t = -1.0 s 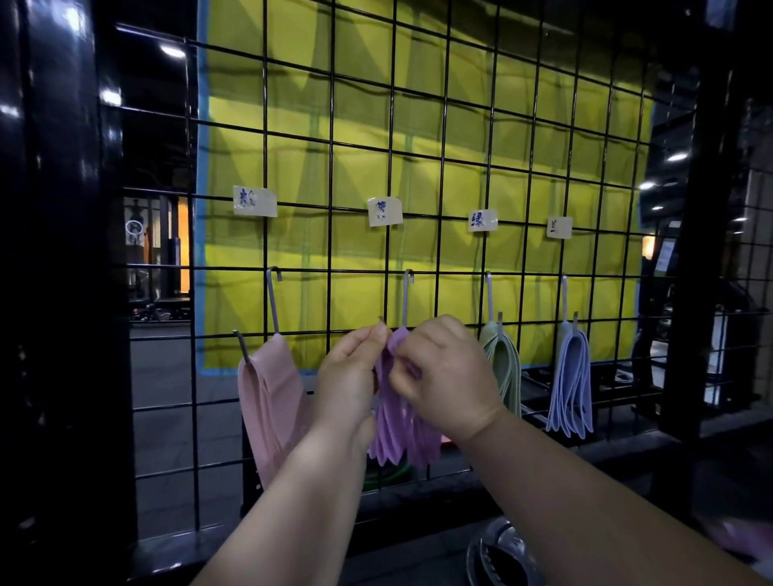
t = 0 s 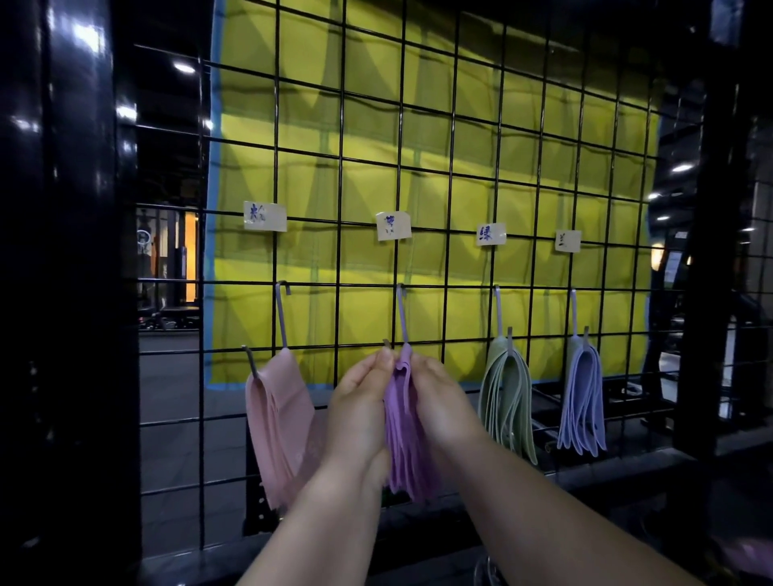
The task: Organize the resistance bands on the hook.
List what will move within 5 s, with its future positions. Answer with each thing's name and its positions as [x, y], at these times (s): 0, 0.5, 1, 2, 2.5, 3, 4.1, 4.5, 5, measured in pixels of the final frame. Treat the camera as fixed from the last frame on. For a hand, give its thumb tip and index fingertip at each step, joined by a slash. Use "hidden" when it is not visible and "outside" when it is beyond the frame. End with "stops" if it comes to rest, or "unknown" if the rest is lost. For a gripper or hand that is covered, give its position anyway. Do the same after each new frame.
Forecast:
bunch of purple resistance bands: [406, 425] [410, 425] [415, 429] [421, 430] [410, 417] stops
bunch of pink resistance bands: [281, 425] [281, 425] [281, 425] [281, 425] [281, 425] [281, 425] [299, 434] [302, 428] [306, 427]
left hand: [393, 347]/[401, 347] [389, 345]/[398, 349] [409, 340]/[408, 345] [412, 382]/[405, 369] [416, 464]/[406, 468] [369, 453]/[359, 463] [273, 371]/[274, 358] [294, 426]/[298, 437] [313, 472]/[323, 491]
right hand: [407, 350]/[389, 364] [412, 357]/[403, 375] [403, 361]/[397, 384] [412, 390]/[406, 408] [450, 474]/[454, 500] [407, 458]/[424, 498] [306, 382]/[309, 383] [321, 429]/[312, 442] [331, 458]/[327, 474]

